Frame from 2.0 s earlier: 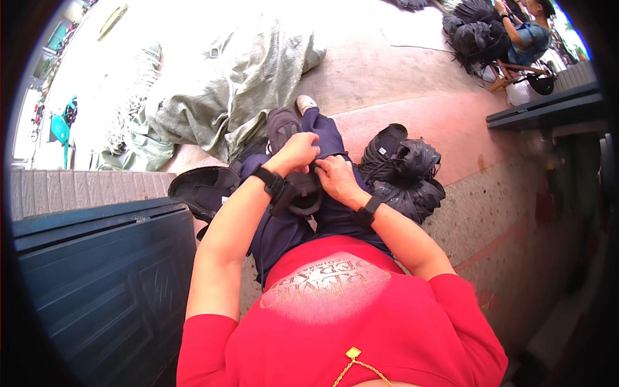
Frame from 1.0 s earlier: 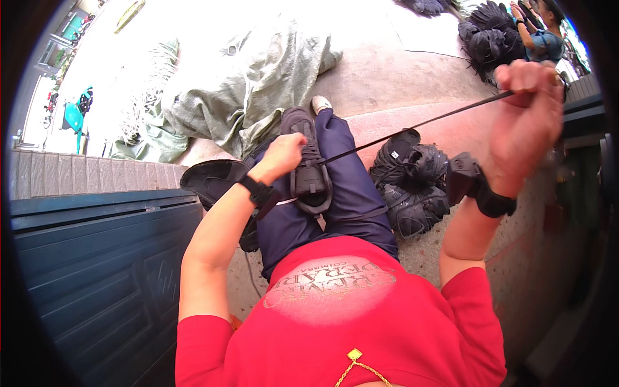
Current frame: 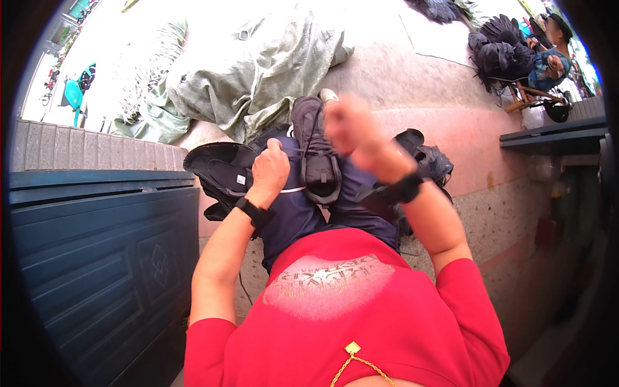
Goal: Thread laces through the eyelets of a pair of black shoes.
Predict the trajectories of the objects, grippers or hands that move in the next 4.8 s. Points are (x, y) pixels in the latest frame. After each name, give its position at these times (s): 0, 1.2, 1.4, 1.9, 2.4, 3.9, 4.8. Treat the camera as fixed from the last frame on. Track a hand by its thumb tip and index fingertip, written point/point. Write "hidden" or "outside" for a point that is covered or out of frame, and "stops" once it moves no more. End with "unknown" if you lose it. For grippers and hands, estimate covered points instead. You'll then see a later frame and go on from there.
black shoelace: (311, 151) (386, 106) (326, 141) (317, 154) (317, 154) (325, 152) (401, 130)
left hand: (281, 150)/(277, 146) (327, 132)/(329, 138) (242, 82)/(251, 86) (266, 149)/(269, 149) (293, 163)/(291, 164) (315, 158)/(310, 153) (323, 136)/(324, 132)
right hand: (330, 114)/(340, 130) (521, 26)/(521, 41) (496, 52)/(494, 70) (345, 170)/(343, 169) (342, 163)/(341, 162) (342, 161)/(342, 154) (509, 69)/(490, 50)

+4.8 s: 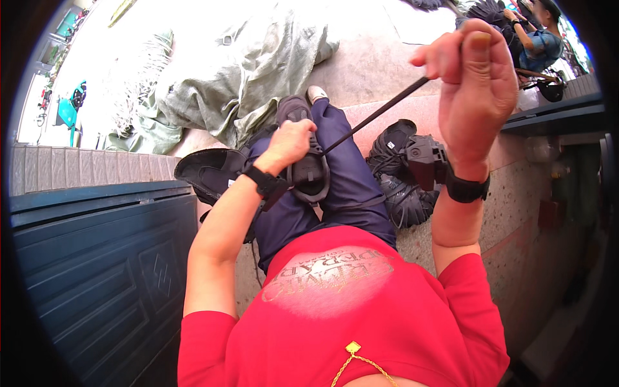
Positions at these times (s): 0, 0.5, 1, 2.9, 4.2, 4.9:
black shoelace: (363, 124) (363, 122) (328, 148) (293, 150) (311, 125) (316, 122)
left hand: (306, 135)/(307, 131) (304, 154)/(307, 146) (298, 141)/(299, 140) (267, 156)/(267, 152) (310, 123)/(313, 124) (291, 152)/(289, 151)
right hand: (478, 42)/(453, 24) (470, 35)/(444, 21) (393, 94)/(379, 99) (298, 165)/(312, 170) (342, 98)/(338, 114) (356, 102)/(356, 119)

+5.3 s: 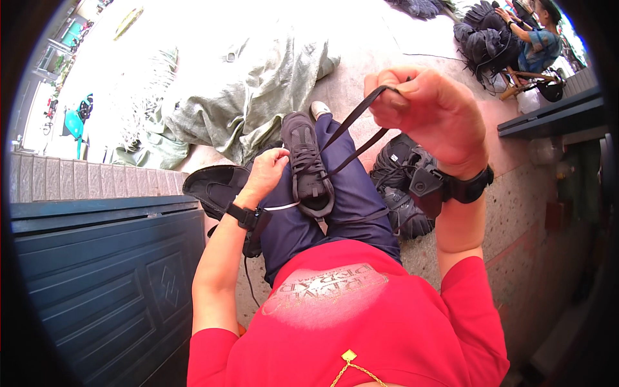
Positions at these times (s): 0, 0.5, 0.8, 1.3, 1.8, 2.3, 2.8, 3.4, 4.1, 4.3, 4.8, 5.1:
black shoelace: (340, 131) (310, 130) (306, 156) (311, 173) (309, 174) (311, 171) (310, 169) (309, 164) stops
black shoe upper: (215, 187) (215, 187) (215, 187) (215, 187) (215, 187) (215, 187) (215, 187) (215, 187) (218, 190) (207, 184) (239, 178) (231, 180)
left hand: (287, 157)/(288, 151) (323, 177)/(335, 165) (240, 117)/(247, 121) (263, 175)/(264, 178) (286, 187)/(284, 186) (293, 183)/(289, 182) (292, 185)/(289, 180) (304, 159)/(302, 157) (179, 186)/(174, 187) (162, 171)/(158, 174) (210, 160)/(200, 151) (191, 170)/(184, 167)
right hand: (404, 86)/(406, 107) (341, 57)/(344, 82) (401, 48)/(389, 58) (338, 182)/(338, 183) (329, 179)/(328, 176) (328, 176)/(335, 175) (334, 174)/(337, 170) (314, 159)/(315, 157) (351, 220)/(353, 214) (346, 225)/(347, 218) (339, 215)/(343, 210) (420, 209)/(422, 207)

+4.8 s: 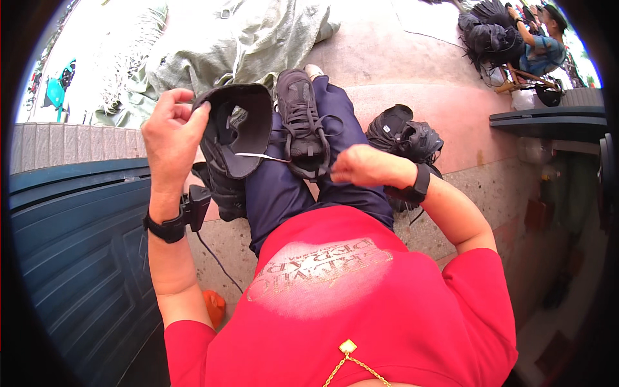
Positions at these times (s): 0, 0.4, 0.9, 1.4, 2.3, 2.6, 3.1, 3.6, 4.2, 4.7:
black shoe upper: (236, 126) (223, 130) (226, 131) (221, 131) (245, 128) (306, 123) stops
black shoe upper: (224, 193) (224, 193) (224, 193) (224, 193) (203, 143) (201, 152) stops
left hand: (202, 105)/(192, 95) (178, 118)/(171, 115) (185, 111)/(176, 109) (189, 110)/(181, 106) (220, 151)/(219, 147) (287, 188)/(289, 156) (301, 172)/(300, 152) (310, 178)/(314, 162) (284, 138)/(279, 143) (293, 143)/(285, 146)
right hand: (337, 179)/(340, 175) (415, 183)/(416, 181) (348, 194)/(347, 191) (338, 185)/(337, 184) (260, 152)/(269, 162) (343, 108)/(333, 118) (329, 159)/(322, 166) (314, 148)/(332, 131) (320, 143)/(329, 138) (338, 120)/(332, 117)

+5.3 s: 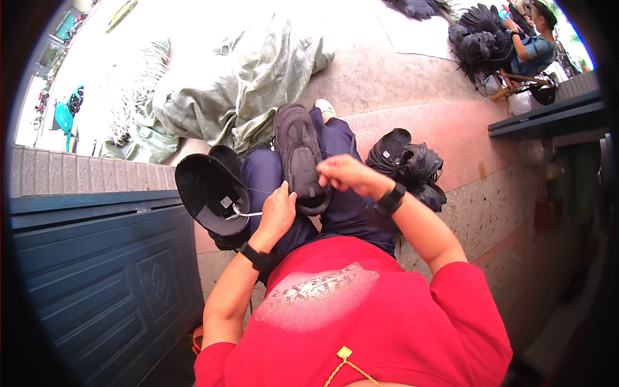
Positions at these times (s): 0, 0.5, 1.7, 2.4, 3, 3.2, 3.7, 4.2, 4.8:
black shoelace: (319, 177) (314, 202) (299, 148) (298, 149) (298, 150) (297, 150) (310, 146) (345, 134) (308, 148)
left hand: (293, 192)/(286, 183) (318, 184)/(319, 192) (294, 158)/(289, 152) (294, 159)/(288, 150) (293, 153)/(289, 148) (287, 151)/(281, 150) unknown
right hand: (321, 168)/(320, 175) (314, 201)/(316, 211) (310, 143)/(313, 144) (304, 149)/(304, 151) (301, 143)/(299, 141) (306, 144)/(304, 134) (500, 134)/(499, 135) (545, 124)/(541, 114) (319, 151)/(319, 150)

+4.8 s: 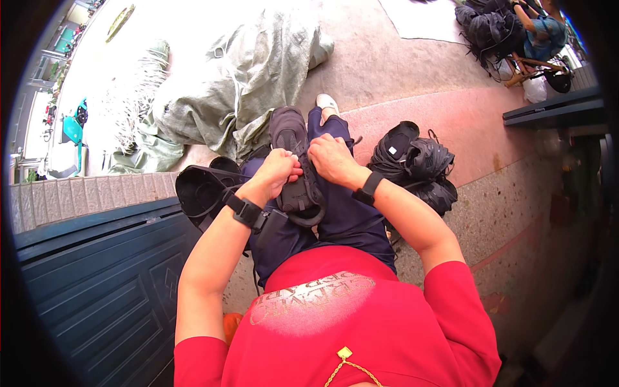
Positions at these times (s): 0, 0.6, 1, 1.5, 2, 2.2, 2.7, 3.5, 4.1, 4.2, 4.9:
black shoe upper: (298, 169) (299, 169) (304, 169) (291, 158) (294, 168) (293, 169) (293, 169) (294, 167) (295, 167) (294, 168) (292, 174)
black shoelace: (301, 157) (295, 154) (302, 159) (289, 158) (283, 162) (279, 160) (282, 153) (284, 152) (283, 159) (283, 159) (290, 160)
left hand: (297, 156)/(298, 160) (286, 154)/(286, 148) (301, 165)/(295, 161) (271, 178)/(272, 178) (274, 165)/(276, 163) (272, 162)/(274, 161) (275, 160)/(274, 160) (283, 160)/(279, 157) (285, 167)/(286, 157) (286, 170)/(285, 157) (286, 169)/(288, 169)
right hand: (313, 158)/(313, 157) (306, 160)/(310, 155) (307, 166)/(312, 160) (291, 213)/(291, 208) (288, 156)/(291, 150) (283, 165)/(287, 158) (290, 152)/(295, 147) (289, 150)/(297, 147) (291, 167)/(294, 165) (292, 168)/(296, 165) (297, 158)/(289, 162)

